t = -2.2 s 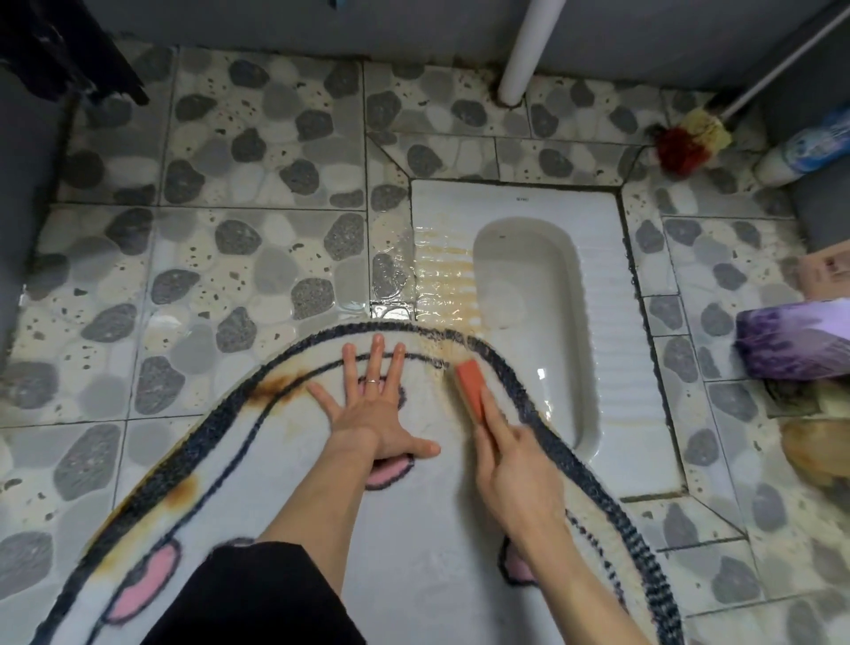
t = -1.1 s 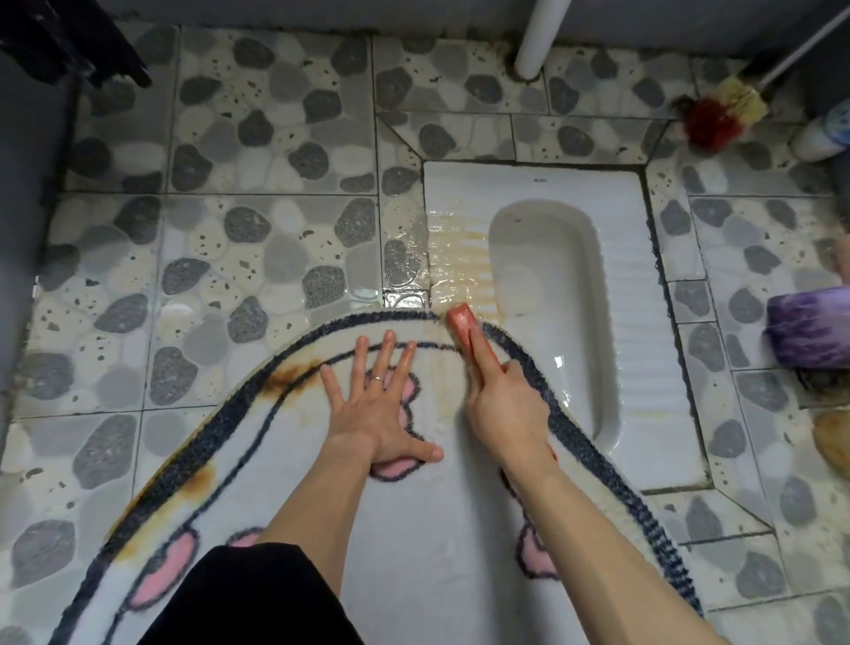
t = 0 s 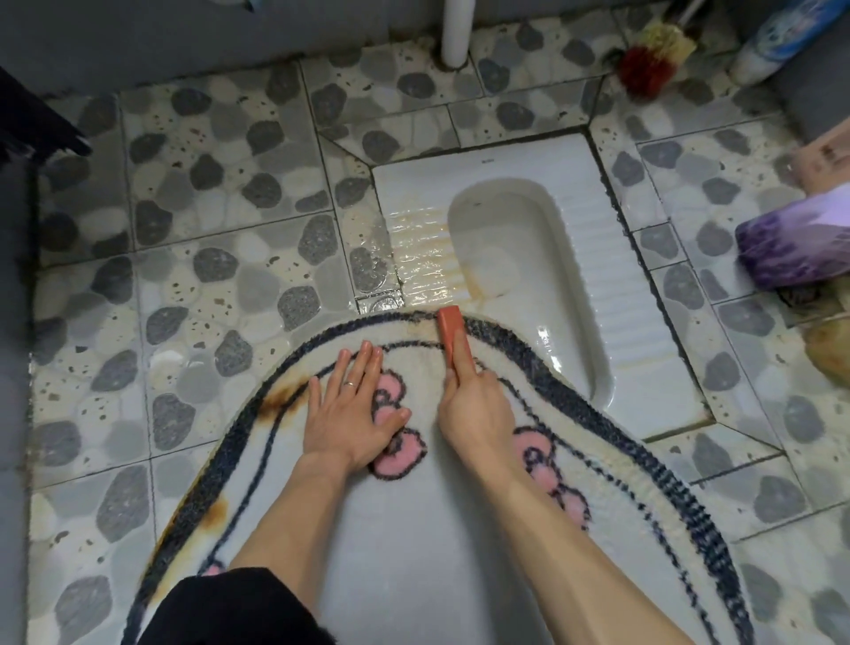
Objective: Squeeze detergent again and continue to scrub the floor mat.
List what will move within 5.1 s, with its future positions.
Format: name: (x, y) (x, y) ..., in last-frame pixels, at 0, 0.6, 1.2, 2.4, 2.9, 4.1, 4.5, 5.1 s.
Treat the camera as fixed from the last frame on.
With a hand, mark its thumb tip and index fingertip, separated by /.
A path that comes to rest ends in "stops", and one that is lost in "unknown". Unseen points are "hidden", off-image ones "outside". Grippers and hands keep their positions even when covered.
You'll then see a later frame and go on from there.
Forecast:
orange scrub brush: (465, 379) (487, 382) (405, 377) (431, 327) (437, 328) (472, 333) (488, 336) (453, 325)
left hand: (405, 404)/(376, 345) (401, 410)/(352, 327) (393, 415)/(350, 326) (391, 421)/(350, 328) (390, 422)/(350, 326) stops
right hand: (451, 365)/(457, 315) (472, 370)/(473, 321) (397, 374)/(397, 313) (412, 331)/(380, 295) (422, 338)/(390, 303) (449, 333)/(426, 298) (470, 338)/(446, 301) (429, 324)/(408, 286)

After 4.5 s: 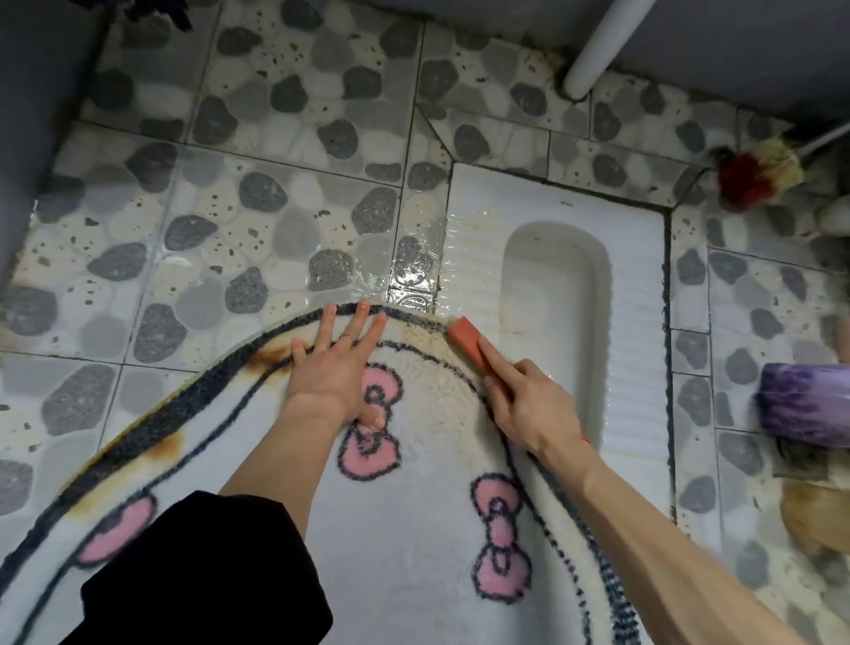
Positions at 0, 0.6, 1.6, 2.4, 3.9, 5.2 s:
orange scrub brush: (509, 380) (479, 356) (450, 353) (426, 335) (458, 436) (414, 337)
left hand: (379, 420)/(377, 309) (379, 419)/(377, 308) (378, 418)/(376, 308) (378, 418)/(376, 309) (378, 420)/(379, 310) (366, 412)/(348, 352)
right hand: (489, 374)/(482, 330) (456, 345)/(452, 300) (425, 345)/(417, 301) (404, 328)/(395, 282) (443, 432)/(456, 384) (417, 333)/(380, 278)

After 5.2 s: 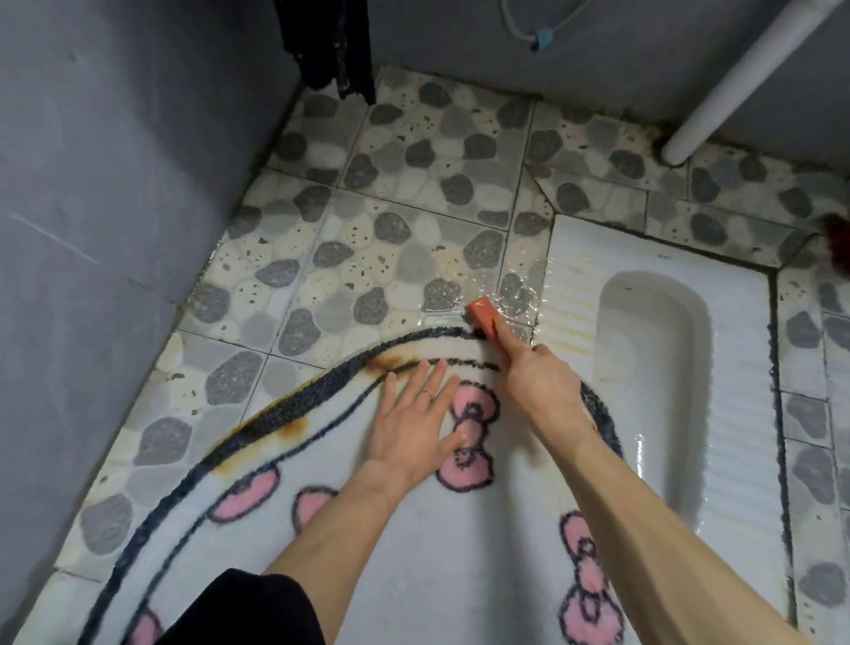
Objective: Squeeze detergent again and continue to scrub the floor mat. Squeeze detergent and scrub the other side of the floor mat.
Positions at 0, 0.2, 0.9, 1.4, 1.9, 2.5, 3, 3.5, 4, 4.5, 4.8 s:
orange scrub brush: (518, 359) (491, 410) (526, 365) outside outside outside outside outside outside outside outside
left hand: (465, 424)/(452, 368) (365, 444)/(332, 397) (516, 287)/(515, 333) outside outside outside outside outside outside outside outside
right hand: (520, 355)/(491, 303) (480, 409)/(483, 357) (529, 327)/(507, 365) outside outside unknown

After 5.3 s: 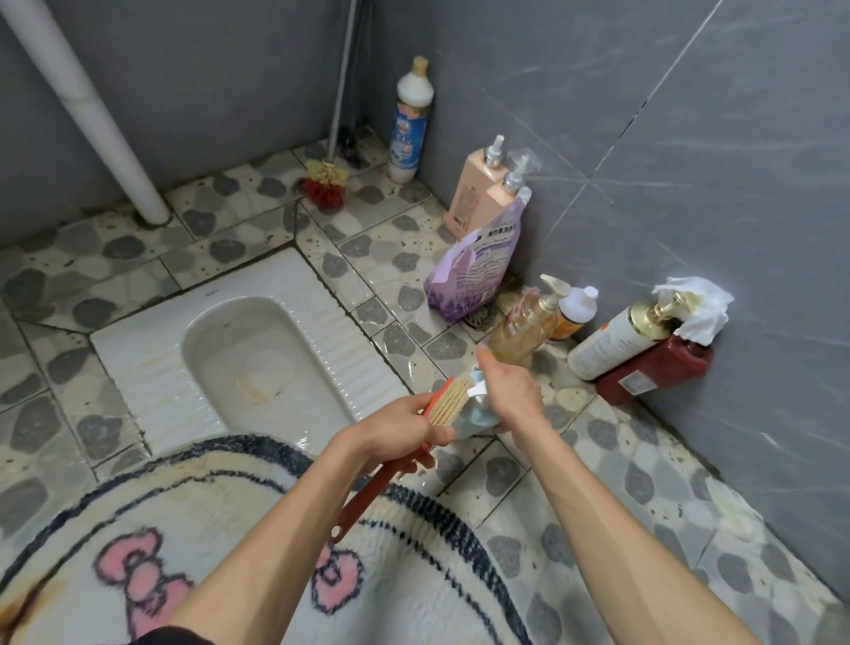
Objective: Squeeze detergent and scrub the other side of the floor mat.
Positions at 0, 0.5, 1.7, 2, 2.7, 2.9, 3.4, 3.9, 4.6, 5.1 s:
orange scrub brush: (405, 450) (388, 458) (323, 398) (45, 540) outside outside outside outside outside outside
light blue pump bottle: (478, 406) (472, 409) (576, 424) hidden hidden hidden hidden hidden hidden hidden
left hand: (450, 431)/(450, 398) (434, 443)/(438, 403) (313, 346)/(324, 353) outside/(5, 503) outside outside outside outside outside outside
right hand: (482, 344)/(473, 380) (492, 348)/(497, 379) (339, 357)/(329, 392) outside outside outside outside outside outside outside

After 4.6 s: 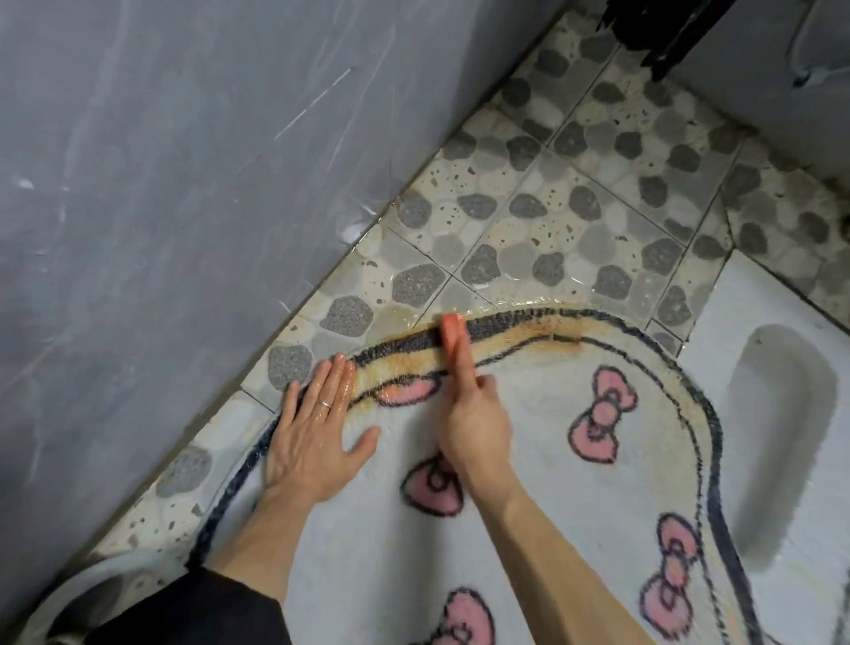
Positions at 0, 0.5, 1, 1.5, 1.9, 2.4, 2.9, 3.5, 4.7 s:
orange scrub brush: (462, 386) (486, 398) (572, 368) (572, 367) (571, 372) (490, 397) (588, 360) (509, 401) (533, 391)
right hand: (452, 389)/(459, 331) (481, 401)/(467, 345) (556, 347)/(566, 307) (568, 353)/(589, 305) (567, 354)/(603, 312) (483, 392)/(481, 336) (569, 339)/(576, 293) (501, 393)/(501, 336) (514, 382)/(529, 350)

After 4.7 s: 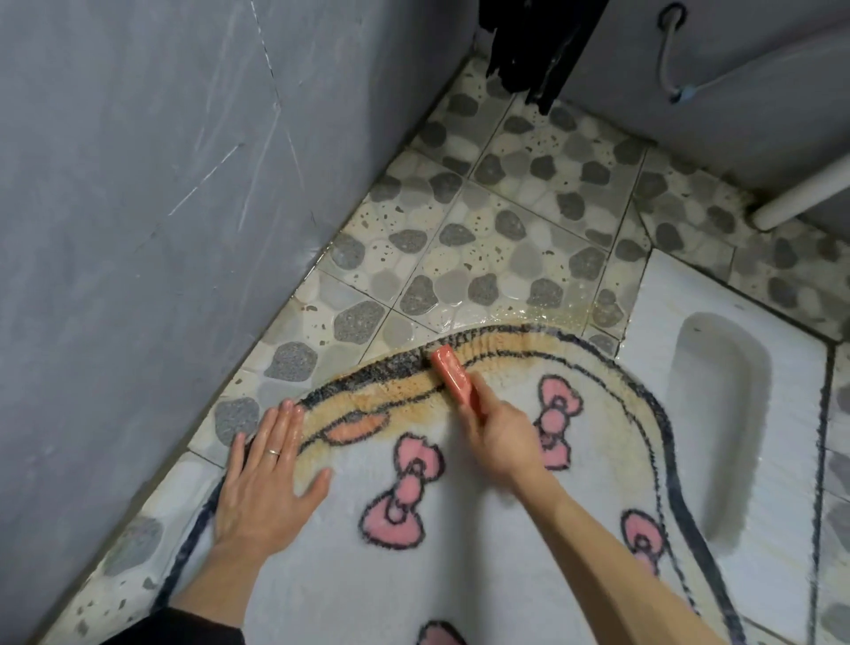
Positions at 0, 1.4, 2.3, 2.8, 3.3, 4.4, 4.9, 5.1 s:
orange scrub brush: (478, 408) (449, 418) (519, 382) (500, 398) (316, 508) (412, 408) (370, 474) (497, 406)
left hand: (324, 465)/(292, 408) (324, 466)/(293, 410) (325, 465)/(290, 410) (328, 463)/(294, 408) (240, 501)/(217, 458) (242, 498)/(220, 453) (312, 465)/(291, 415) (306, 459)/(289, 410)
right hand: (458, 403)/(470, 369) (439, 411)/(462, 425) (508, 367)/(524, 400) (480, 380)/(494, 408) (299, 514)/(320, 504) (400, 392)/(419, 399) (354, 473)/(377, 474) (486, 398)/(502, 412)

